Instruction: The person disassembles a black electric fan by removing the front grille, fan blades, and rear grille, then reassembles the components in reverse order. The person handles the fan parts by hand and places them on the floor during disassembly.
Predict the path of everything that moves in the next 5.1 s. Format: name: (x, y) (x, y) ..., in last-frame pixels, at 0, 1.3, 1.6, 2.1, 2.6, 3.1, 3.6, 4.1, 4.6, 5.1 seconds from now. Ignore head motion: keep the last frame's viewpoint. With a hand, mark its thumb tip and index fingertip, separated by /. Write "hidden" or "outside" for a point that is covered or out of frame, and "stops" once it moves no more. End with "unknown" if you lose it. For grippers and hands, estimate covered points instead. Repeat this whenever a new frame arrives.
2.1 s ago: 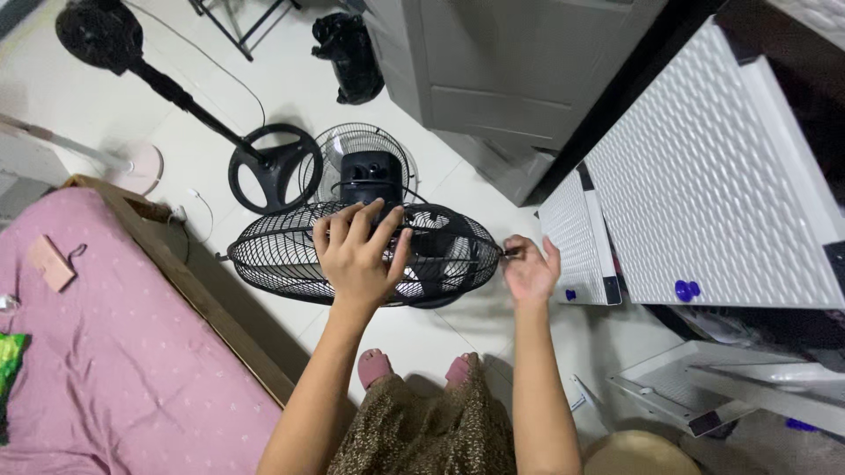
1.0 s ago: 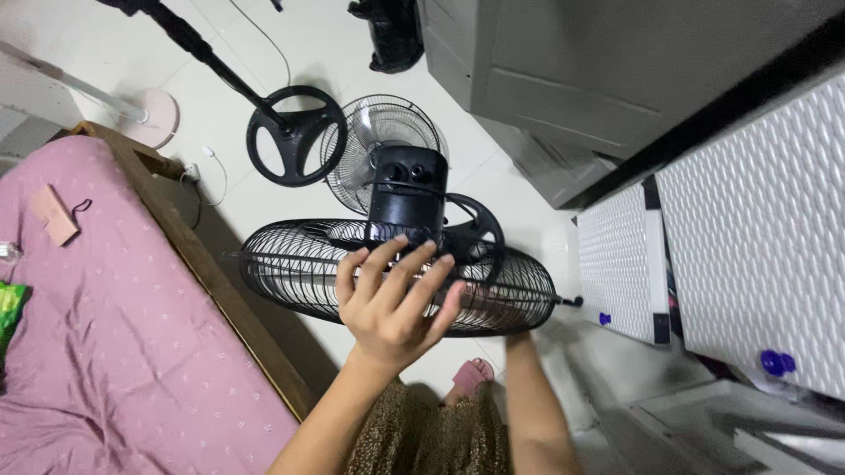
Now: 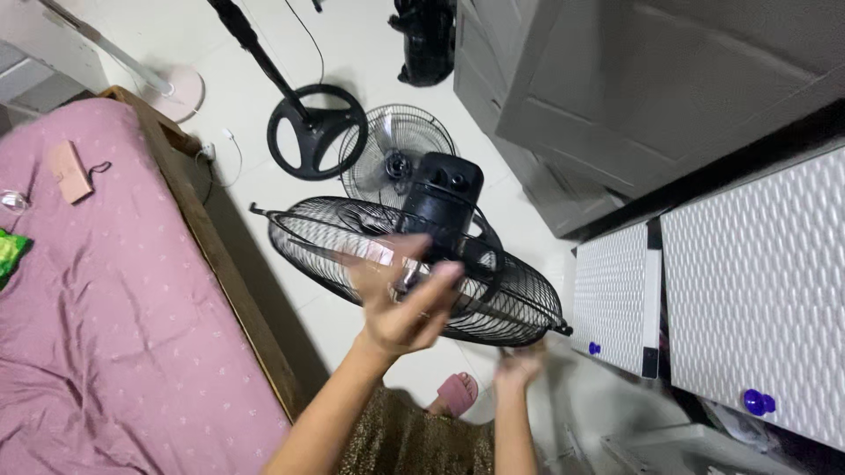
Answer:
black wire front fan grille with solid center disc: (407, 298) (436, 383) (471, 343) (483, 305) (491, 329) stops
translucent gray fan blade: (415, 243) (415, 243) (415, 243) (415, 243) (415, 243) (415, 243) (415, 243) (382, 242) (412, 234) (415, 235)
left hand: (447, 294)/(440, 265) (348, 355)/(363, 327) (414, 342)/(416, 308) (433, 300)/(435, 281) (439, 299)/(442, 292) (379, 293)/(386, 279) (362, 235)/(367, 227) (385, 225)/(364, 219) (374, 225)/(376, 216) (367, 221)/(373, 214)
right hand: (548, 338)/(541, 318) (526, 432)/(573, 427) (497, 396)/(523, 387) (514, 349)/(505, 338) (505, 328)/(493, 315) (425, 305)/(420, 294) (411, 273)/(401, 275) (431, 261)/(409, 264) (427, 256)/(401, 256) (424, 256)/(401, 256)

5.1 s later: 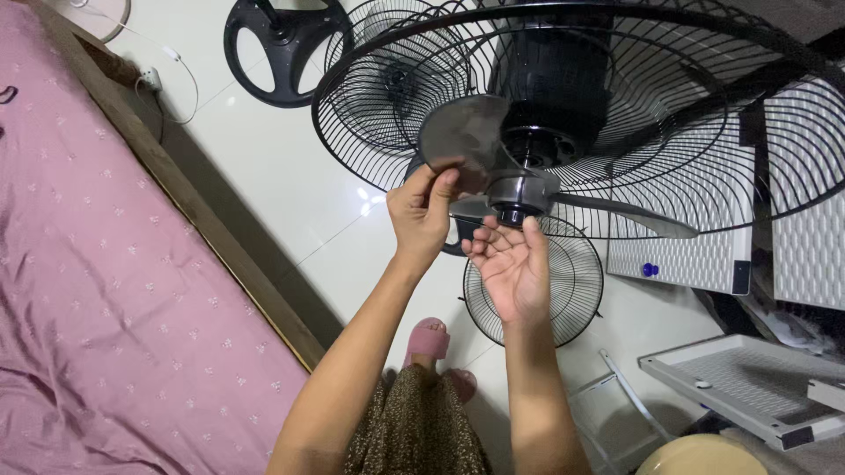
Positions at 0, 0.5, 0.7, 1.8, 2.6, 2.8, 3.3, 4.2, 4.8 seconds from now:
translucent gray fan blade: (520, 189) (523, 193) (524, 191) (518, 209) (516, 223) (510, 221) (501, 216) stops
small black blade cap: (514, 214) (519, 219) (523, 218) (522, 240) (519, 254) (508, 252) (508, 252) (508, 252) (501, 257)
left hand: (451, 171)/(459, 158) (446, 178)/(455, 172) (450, 180)/(458, 172) (435, 211)/(442, 204) (455, 221)/(498, 218) (451, 218)/(494, 216) (447, 215)/(494, 214) (452, 217)/(497, 224) (450, 218)/(486, 226)
right hand: (534, 221)/(492, 222) (503, 216)/(492, 231) (499, 215)/(497, 234) (513, 279)/(514, 252) (538, 301)/(524, 260) (556, 313)/(547, 282) (562, 320)/(565, 290) (540, 310)/(547, 282) (508, 293)/(515, 265)

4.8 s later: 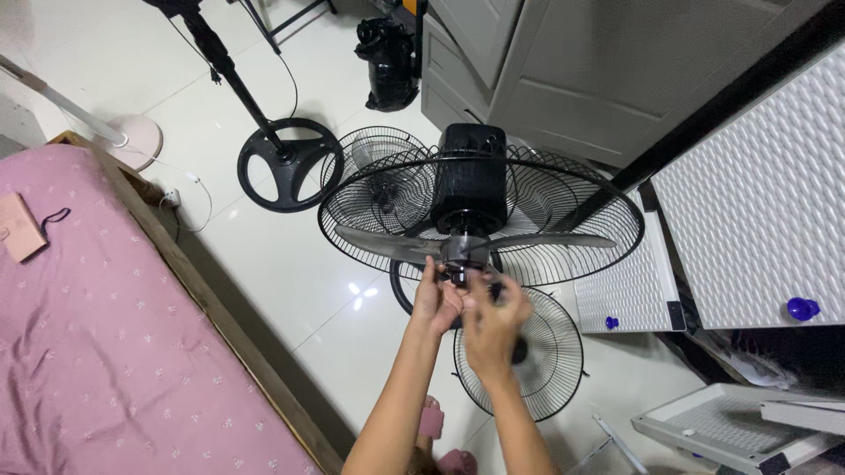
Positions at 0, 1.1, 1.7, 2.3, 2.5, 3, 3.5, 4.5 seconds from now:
translucent gray fan blade: (465, 251) (457, 254) (457, 254) (457, 254) (457, 254) (471, 264) (468, 281) (539, 346)
small black blade cap: (462, 277) (497, 332) (527, 333) (538, 360) stops
left hand: (426, 258)/(456, 262) (465, 314)/(482, 317) (493, 316)/(506, 324) (440, 301)/(437, 293) (398, 293)/(378, 287) (476, 242)/(445, 235) (473, 243)/(446, 247) (509, 393)/(499, 345)
right hand: (471, 306)/(474, 283) (499, 350)/(501, 338) (525, 331)/(530, 321) (499, 313)/(497, 301) (444, 293)/(495, 259) (446, 264)/(490, 262) (446, 281)/(487, 275) (518, 356)/(521, 347)

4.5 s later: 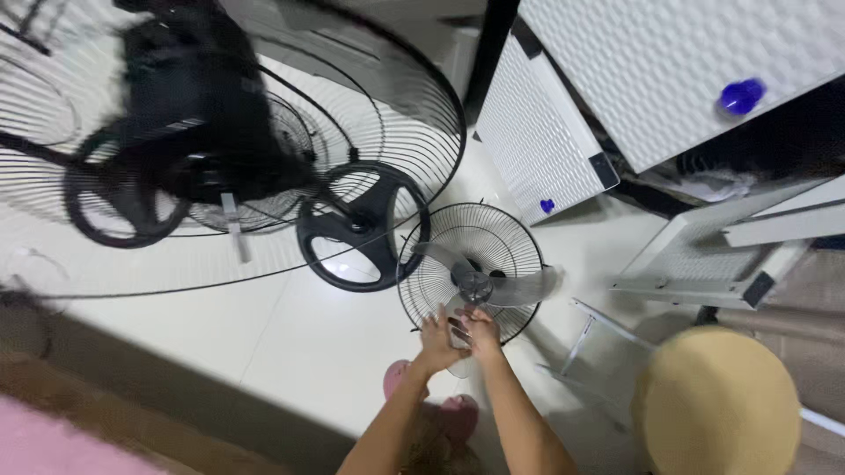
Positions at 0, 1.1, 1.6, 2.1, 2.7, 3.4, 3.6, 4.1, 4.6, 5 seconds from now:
translucent gray fan blade: (475, 286) (440, 296) stops
black wire rear fan grille: (218, 158) (218, 158) (218, 158) (240, 204) (224, 159) (226, 121) (224, 124) (221, 123) (219, 140) (218, 182)
black plastic ring nut: (218, 182) (218, 182) (218, 182) (243, 222) (226, 191) (232, 155) (233, 158) (242, 160) (243, 172) (287, 200)
left hand: (469, 353)/(436, 304) (363, 319)/(382, 296) (220, 352)/(189, 353) (54, 304)/outside (50, 267)/outside (12, 215)/outside outside (1, 208)/outside (25, 235)/outside (58, 295)/outside
right hand: (458, 310)/(458, 297) (463, 290)/(451, 281) (310, 290)/(325, 253) (261, 237)/(297, 200) (256, 237)/(275, 169) (278, 206)/(267, 136) (254, 204)/(257, 140) (236, 180)/(233, 139) (268, 196)/(215, 192) (318, 219)/(317, 210)

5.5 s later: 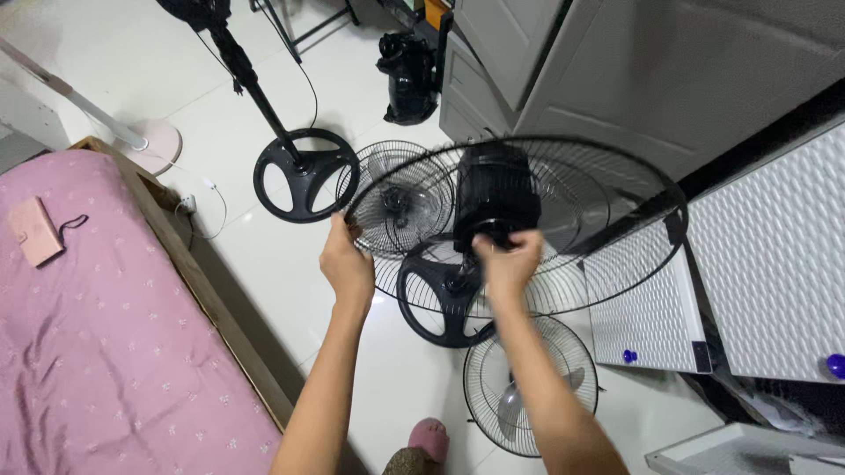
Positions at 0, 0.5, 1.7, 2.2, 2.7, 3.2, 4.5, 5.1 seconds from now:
black wire rear fan grille: (502, 231) (501, 238) (488, 253) stops
black plastic ring nut: (494, 240) (491, 245) (476, 265) (476, 265) (474, 269) (483, 268) (506, 354) (498, 361)
left hand: (351, 245)/(348, 214) (352, 258)/(352, 226) (500, 271)/(493, 256) (446, 273)/(451, 264) (445, 272)/(450, 268) (453, 256)/(458, 265) (457, 319)/(478, 326) (452, 324)/(467, 328)
right hand: (492, 236)/(508, 228) (522, 263)/(472, 259) (551, 281)/(521, 271) (559, 286)/(535, 281) (528, 289)/(495, 283) (514, 264)/(498, 265) (514, 347)/(532, 336) (508, 325)/(514, 319)

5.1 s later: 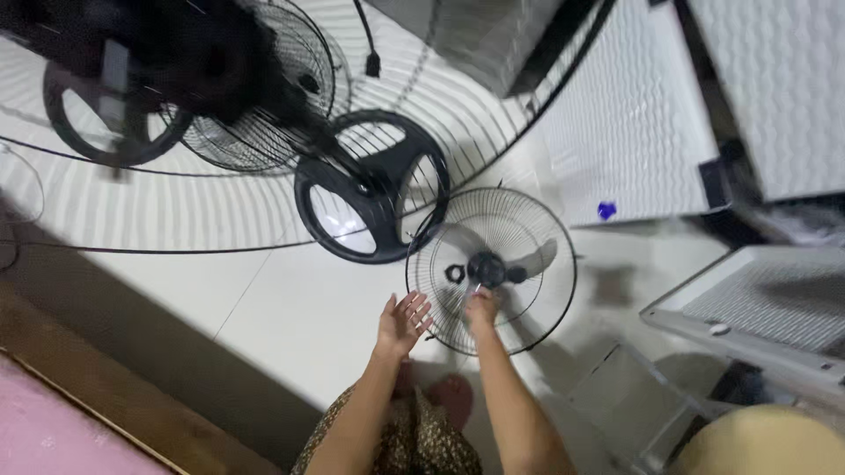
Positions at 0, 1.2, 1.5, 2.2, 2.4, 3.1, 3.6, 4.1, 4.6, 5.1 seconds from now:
black wire rear fan grille: (172, 79) (387, 160) (385, 207) (497, 338) (490, 327) (493, 302) (510, 316) stops
left hand: (394, 293)/(417, 290) (156, 252)/(172, 194) (104, 315)/(145, 245) (404, 397)/(405, 368) (427, 379)/(427, 355) (440, 332)/(436, 322) (428, 342)/(434, 336) (368, 427)/(387, 397) (249, 404)/(282, 355) (247, 219)/(269, 198)
right hand: (467, 277)/(473, 265) (574, 140)/(721, 145) (666, 140)/(664, 143) (586, 358)/(638, 341) (546, 376)/(547, 357) (534, 338)/(522, 331) (564, 354)/(546, 342) (588, 405)/(553, 383) (494, 260)/(477, 240) (431, 165)/(434, 155)

